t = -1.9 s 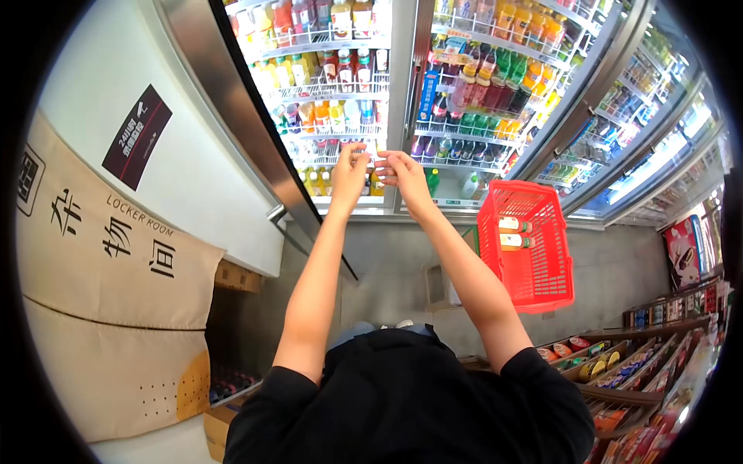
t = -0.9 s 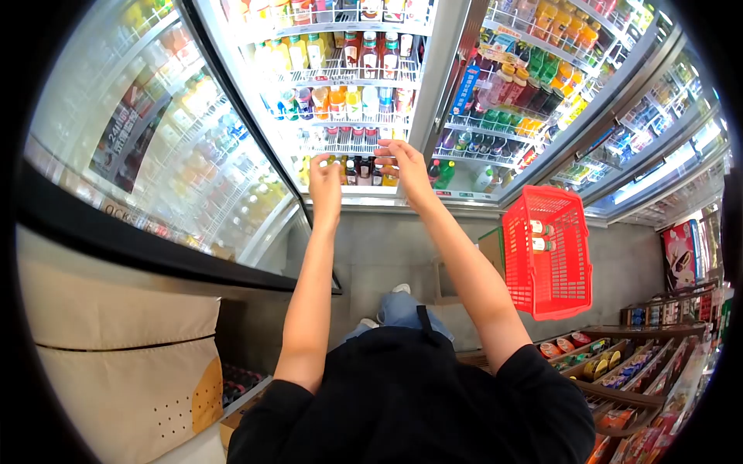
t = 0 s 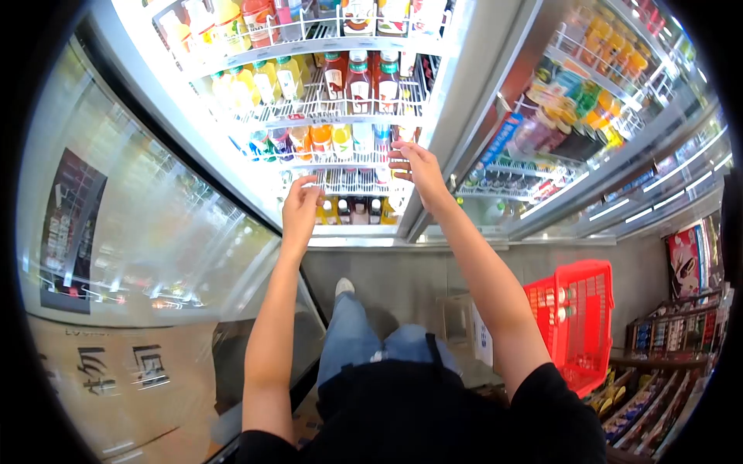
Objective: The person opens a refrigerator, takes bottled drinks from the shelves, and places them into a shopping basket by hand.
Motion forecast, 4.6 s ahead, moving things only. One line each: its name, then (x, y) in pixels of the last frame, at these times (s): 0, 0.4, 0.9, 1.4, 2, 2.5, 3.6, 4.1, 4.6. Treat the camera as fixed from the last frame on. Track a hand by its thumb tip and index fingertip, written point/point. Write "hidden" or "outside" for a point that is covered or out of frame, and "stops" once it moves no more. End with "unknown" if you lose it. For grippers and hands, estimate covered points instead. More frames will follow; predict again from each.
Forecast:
dark tea bottle with red horse label: (359, 84) (359, 84) (357, 87) (356, 88) (352, 117) (398, 192) (543, 337) (605, 358) (593, 353)
left hand: (316, 189)/(317, 179) (326, 99)/(330, 97) (342, 80)/(345, 86) (360, 96)/(350, 84) (358, 127)/(343, 114) (365, 180)/(378, 175) (519, 364)/(531, 320) (590, 372)/(600, 346) (585, 356)/(591, 344)
right hand: (404, 147)/(393, 147) (374, 93)/(376, 81) (366, 95)/(363, 84) (368, 98)/(366, 84) (371, 138)/(370, 113) (403, 228)/(413, 193) (532, 359)/(536, 334) (596, 372)/(595, 358) (585, 357)/(582, 351)

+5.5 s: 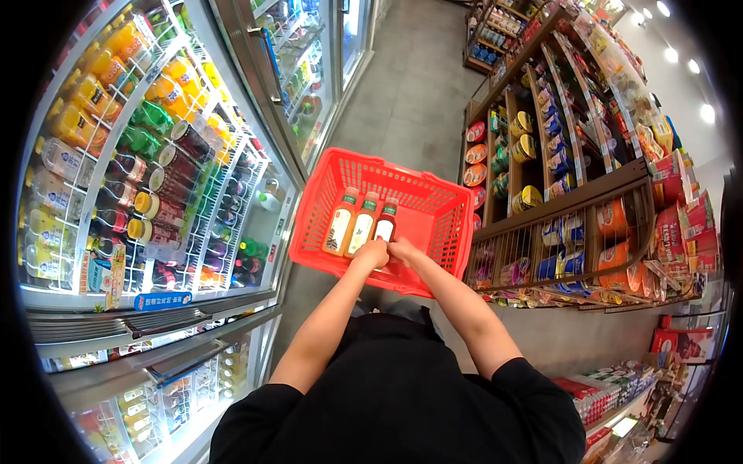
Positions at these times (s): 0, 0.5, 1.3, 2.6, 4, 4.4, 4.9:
glass refrigerator door: (163, 400) (163, 400) (163, 400) (116, 437) outside hidden hidden
left hand: (382, 253)/(382, 250) (366, 215)/(368, 208) (297, 377)/(291, 365) (125, 360)/(147, 368) outside outside outside/(223, 457)
right hand: (379, 239)/(379, 239) (406, 205)/(398, 204) (312, 334)/(297, 335) (177, 346)/(177, 349) (274, 425)/(272, 427) (271, 451)/(272, 452) (232, 461)/(233, 459)

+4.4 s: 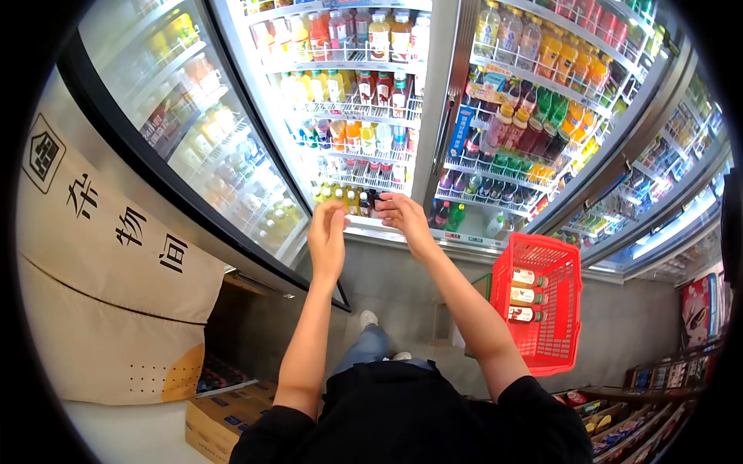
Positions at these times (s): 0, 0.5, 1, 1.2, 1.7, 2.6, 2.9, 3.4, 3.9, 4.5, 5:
dark tea bottle with orange picture label: (399, 93) (399, 93) (399, 93) (399, 93) (399, 93) (395, 93) (391, 94) (368, 109) (373, 137) (474, 202) (538, 286)
left hand: (338, 214)/(336, 208) (339, 151)/(348, 153) (301, 155)/(310, 158) (326, 147)/(331, 150) (371, 112)/(378, 116) (384, 83)/(387, 95) (392, 98)/(390, 97) (371, 111)/(362, 109) (360, 144)/(363, 134) (453, 199)/(463, 191) (522, 294)/(530, 279)
right hand: (398, 196)/(383, 198) (374, 156)/(364, 159) (356, 134)/(347, 137) (375, 134)/(366, 135) (398, 119)/(395, 119) (404, 104)/(407, 94) (404, 101)/(404, 92) (381, 120)/(381, 105) (378, 145)/(388, 131) (477, 214)/(485, 206) (539, 306)/(546, 298)

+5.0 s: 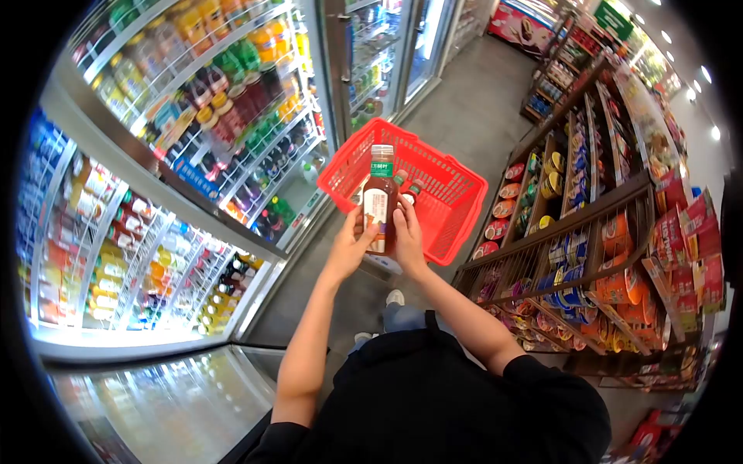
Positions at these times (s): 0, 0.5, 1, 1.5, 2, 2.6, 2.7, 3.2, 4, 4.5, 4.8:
glass refrigerator door: (157, 406) (157, 406) (157, 406) (157, 406) (157, 406) (157, 406) (157, 406) (157, 406) (82, 267) (94, 264) (106, 270)
dark tea bottle with orange picture label: (378, 203) (435, 193) (425, 208) (421, 210) (419, 219) stops
left hand: (375, 225)/(367, 204) (427, 208)/(420, 196) (418, 215)/(411, 211) (413, 221)/(411, 223) (402, 163)/(408, 163) (291, 243)/(293, 236) (266, 249)/(266, 240) (170, 246)/(161, 247) (139, 192)/(155, 210) (142, 193)/(164, 203) (150, 213)/(172, 219)
right hand: (400, 210)/(398, 194) (435, 198)/(433, 196) (417, 214)/(412, 210) (418, 219)/(419, 220) (416, 176)/(412, 169) (313, 218)/(303, 215) (293, 227)/(283, 224) (221, 218)/(210, 219) (205, 227)/(199, 230) (249, 228)/(240, 231) (250, 218)/(240, 222)

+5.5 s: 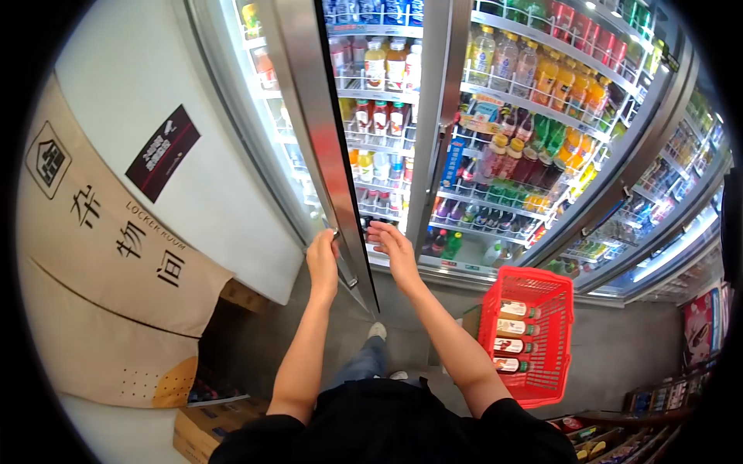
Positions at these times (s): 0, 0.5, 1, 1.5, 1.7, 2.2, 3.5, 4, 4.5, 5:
glass refrigerator door: (304, 145) (225, 177) (172, 162) (145, 160) stops
pink C100 juice bottle: (264, 68) (264, 68) (264, 68) (264, 68) (264, 68) (264, 68) (266, 69) (259, 65) (269, 76) (293, 102)
left hand: (327, 231)/(334, 243) (283, 269)/(285, 257) (247, 236)/(252, 228) (255, 160)/(259, 156) (277, 113)/(280, 109) (267, 102)/(271, 102) (250, 82)/(258, 74) (269, 77)/(260, 77) (284, 94)/(270, 95) (307, 115)/(296, 112)
right hand: (383, 232)/(373, 224) (286, 292)/(283, 288) (223, 318)/(216, 298) (277, 230)/(268, 219) (299, 186)/(293, 181) (310, 127)/(305, 125) (256, 59)/(265, 51) (252, 64)/(252, 54) (265, 65)/(264, 57) (298, 110)/(302, 102)

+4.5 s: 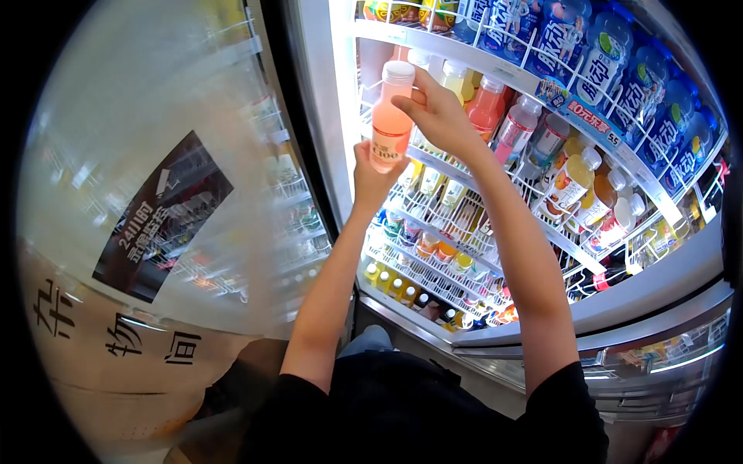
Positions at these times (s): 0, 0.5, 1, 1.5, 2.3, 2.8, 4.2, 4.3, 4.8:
pink C100 juice bottle: (391, 119) (433, 213) (513, 291) (531, 374) (509, 449) outside outside stops
left hand: (412, 170)/(382, 155) (458, 271)/(436, 245) (507, 344)/(501, 314) (513, 419)/(515, 389) outside/(496, 454) outside outside outside outside
right hand: (400, 111)/(401, 84) (449, 269)/(454, 233) (524, 348)/(527, 316) (526, 425)/(544, 395) outside/(516, 463) outside outside outside outside

